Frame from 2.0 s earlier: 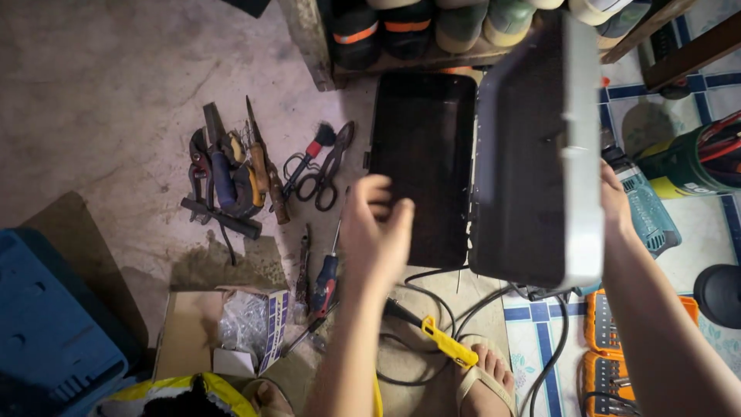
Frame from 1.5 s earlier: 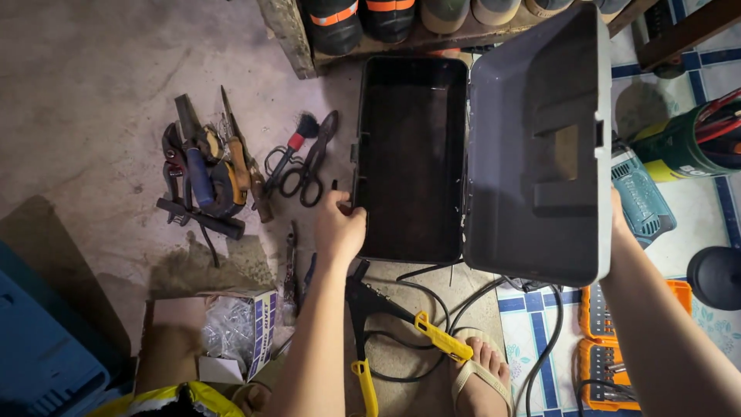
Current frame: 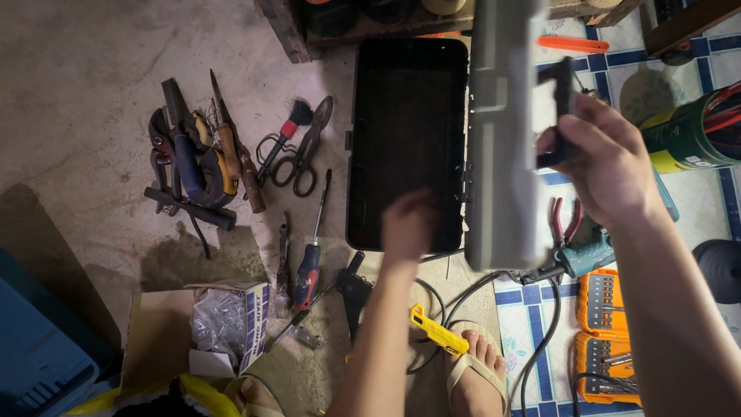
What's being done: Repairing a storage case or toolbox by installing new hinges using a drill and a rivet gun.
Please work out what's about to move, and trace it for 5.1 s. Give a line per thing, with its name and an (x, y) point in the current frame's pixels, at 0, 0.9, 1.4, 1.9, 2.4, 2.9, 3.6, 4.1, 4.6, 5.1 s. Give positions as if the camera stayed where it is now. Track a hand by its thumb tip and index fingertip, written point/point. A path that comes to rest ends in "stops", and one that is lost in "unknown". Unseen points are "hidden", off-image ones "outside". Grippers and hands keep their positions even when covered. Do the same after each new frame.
gray and black toolbox: (446, 145) (396, 145) (395, 154) (414, 149) (445, 224) stops
silver blind rivet: hidden hidden hidden hidden hidden hidden hidden hidden (186, 308) (337, 329)
clear plastic bag of rivets: (219, 321) (219, 321) (219, 321) (219, 321) (219, 321) (219, 321) (154, 301) (145, 320) outside outside
left hand: (426, 212)/(430, 190) (357, 201)/(343, 182) (355, 214)/(363, 206) (374, 205)/(369, 193) (410, 269)/(405, 263) (270, 304)/(266, 296) (205, 308)/(192, 311) (197, 326)/(191, 313) (190, 313)/(188, 299) (324, 346)/(322, 323)
right hand: (572, 117)/(553, 103) (462, 194)/(449, 196) (424, 240)/(444, 200) (451, 232)/(457, 202) (419, 296)/(417, 286) (298, 318)/(286, 306) (229, 303)/(222, 294) (211, 287)/(217, 278) (210, 284)/(214, 283) (371, 324)/(365, 332)

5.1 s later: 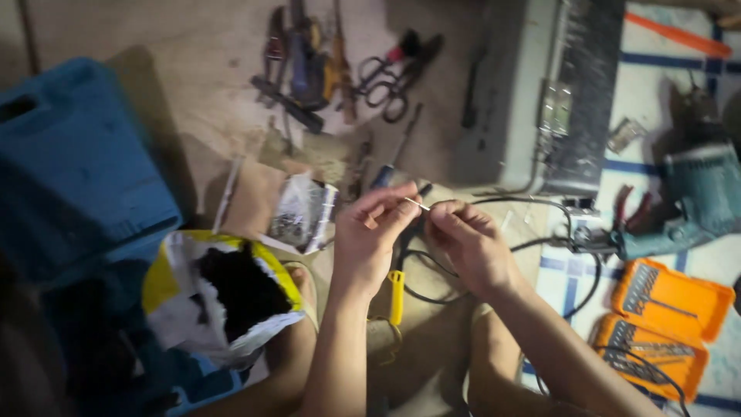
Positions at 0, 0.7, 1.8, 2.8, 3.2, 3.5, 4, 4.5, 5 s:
yellow-handled rivet gun: (403, 261) (403, 261) (442, 314) (476, 319) (482, 323) (487, 316) (454, 294) (456, 283) (467, 217)
silver blind rivet: (417, 204) (459, 278) (540, 261) (564, 274) (556, 280) (550, 260) (501, 225) (536, 220) hidden
left hand: (410, 207)/(410, 189) (447, 274)/(436, 259) (443, 300)/(453, 312) (483, 313)/(482, 311) (494, 318)/(490, 311) (492, 310)/(490, 313) (475, 299)/(480, 283) (499, 291)/(501, 287) (553, 215)/(515, 230)
right hand: (443, 213)/(435, 219) (469, 279)/(464, 282) (580, 256)/(572, 255) (612, 266)/(617, 259) (583, 279)/(589, 264) (592, 308)/(554, 267) (529, 368)/(539, 380) (557, 307)/(563, 269) (572, 196)/(564, 185)

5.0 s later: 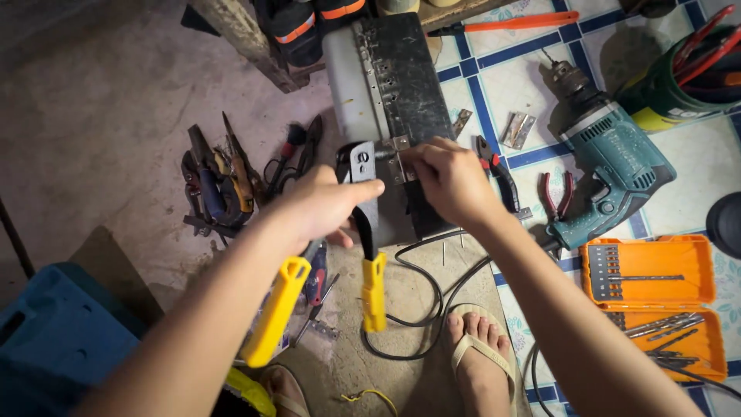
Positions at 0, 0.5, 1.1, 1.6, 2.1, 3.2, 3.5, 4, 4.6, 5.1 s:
yellow-handled rivet gun: (353, 208) (356, 227) (372, 250) (374, 230) (366, 234) (385, 230) (381, 224) (383, 212) (393, 226) (387, 223)
left hand: (382, 186)/(366, 209) (401, 195)/(365, 203) (415, 188)/(379, 187) (378, 256)/(335, 239) (371, 251)/(351, 270) (398, 262)/(390, 270) (395, 260)/(379, 251) (389, 228)/(380, 227) (406, 256)/(404, 272) (403, 260)/(392, 254)
right hand: (415, 164)/(404, 157) (417, 172)/(410, 163) (338, 318)/(382, 249) (346, 293)/(338, 290) (364, 307)/(347, 278) (348, 319)/(356, 275) (354, 310)/(372, 266) (381, 284)/(379, 271) (370, 304)/(368, 286) (373, 306)/(382, 283)

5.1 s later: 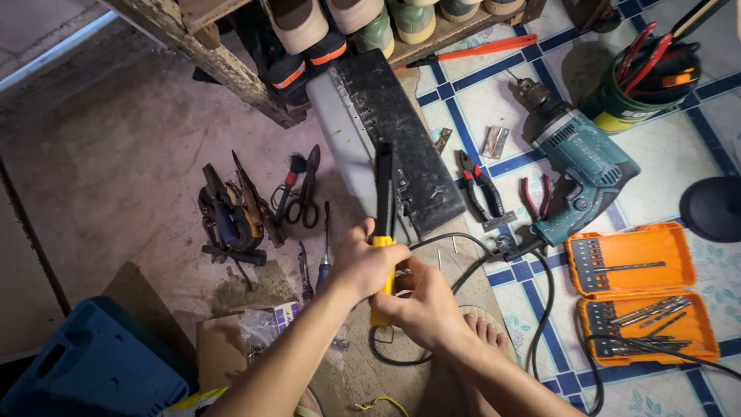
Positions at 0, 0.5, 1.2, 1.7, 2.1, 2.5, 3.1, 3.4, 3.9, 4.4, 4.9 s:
yellow-handled rivet gun: (383, 220) (375, 209) (389, 215) (392, 214) (380, 215) (377, 206) (396, 209) (407, 210) (403, 206) (347, 245) (346, 283)
left hand: (400, 253)/(391, 248) (383, 210)/(374, 215) (404, 240)/(408, 256) (405, 250)/(395, 240) (395, 241)/(391, 248) (368, 214)/(366, 213) (404, 224)/(400, 234) (419, 230)/(419, 245) (417, 247)/(408, 240) (360, 311)/(368, 287) (399, 292)/(402, 287)
right hand: (376, 298)/(385, 277) (389, 278)/(388, 270) (375, 289)/(380, 263) (382, 291)/(391, 270) (393, 272)/(388, 261) (395, 263)/(390, 261) (423, 256)/(392, 260) (382, 288)/(399, 257) (391, 303)/(401, 264) (417, 288)/(427, 254) (411, 311)/(411, 280)

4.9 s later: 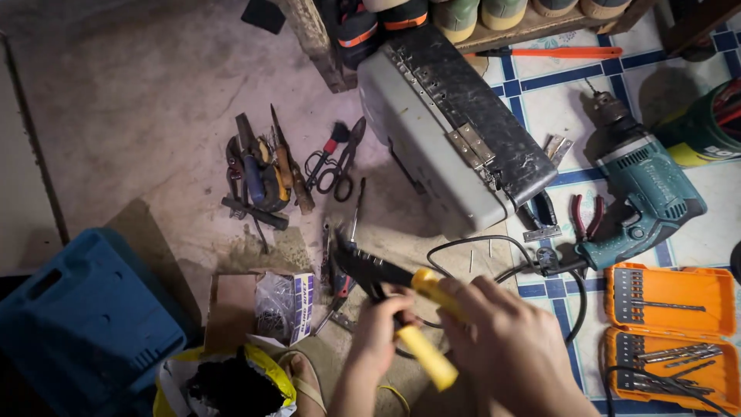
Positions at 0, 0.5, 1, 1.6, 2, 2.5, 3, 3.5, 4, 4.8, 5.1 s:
gray and black toolbox: (452, 130) (452, 130) (452, 130) (452, 130) (452, 130) (448, 128) (417, 163) (440, 163) (459, 155) (444, 138) (442, 129)
yellow-handled rivet gun: (388, 284) (374, 259) (380, 254) (375, 271) (361, 268) (376, 265) stops
left hand: (406, 299)/(408, 295) (370, 271)/(378, 274) (387, 287)/(380, 271) (355, 278)/(357, 276) (409, 255)/(399, 243) (400, 166)/(421, 169) (352, 181)/(355, 175) (389, 163)/(377, 149) (418, 184)/(390, 133) (396, 135)/(367, 127) (404, 144)/(373, 130)
right hand: (441, 319)/(442, 288) (411, 311)/(405, 307) (436, 303)/(434, 302) (425, 305)/(428, 286) (433, 301)/(437, 281) (521, 185)/(536, 172) (443, 267)/(462, 238) (399, 269)/(421, 242) (405, 253)/(419, 247) (442, 200)/(451, 207) (446, 190)/(457, 195)

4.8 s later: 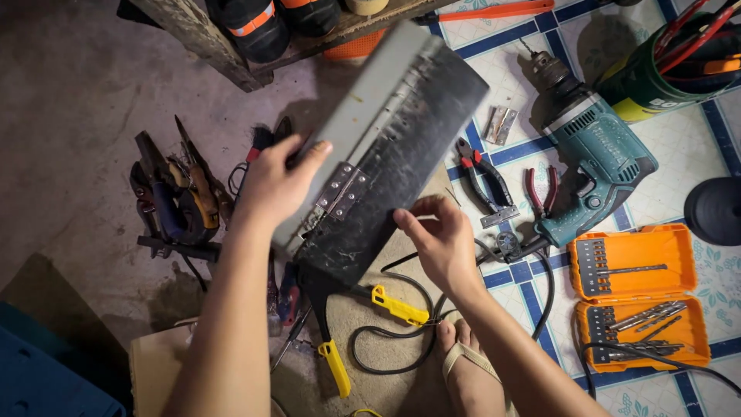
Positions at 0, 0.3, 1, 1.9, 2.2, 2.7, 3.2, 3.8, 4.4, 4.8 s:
gray and black toolbox: (380, 156) (375, 146) (374, 187) (340, 181) (344, 184) (345, 180) stops
left hand: (330, 147)/(299, 138) (341, 157)/(306, 140) (336, 127)/(332, 145) (207, 173)/(217, 161) (254, 191)/(228, 179) (233, 190)/(237, 192) (242, 186)/(229, 184) (241, 188)/(232, 187) (239, 190)/(231, 192) (223, 199)/(235, 200)
right hand: (398, 213)/(410, 216) (401, 200)/(414, 202) (375, 261)/(383, 266) (469, 162)/(488, 130) (470, 160)/(487, 132) (471, 156)/(490, 129) (469, 145)/(490, 129) (480, 136)/(486, 130) (480, 132)/(486, 128) (486, 132)/(484, 128)

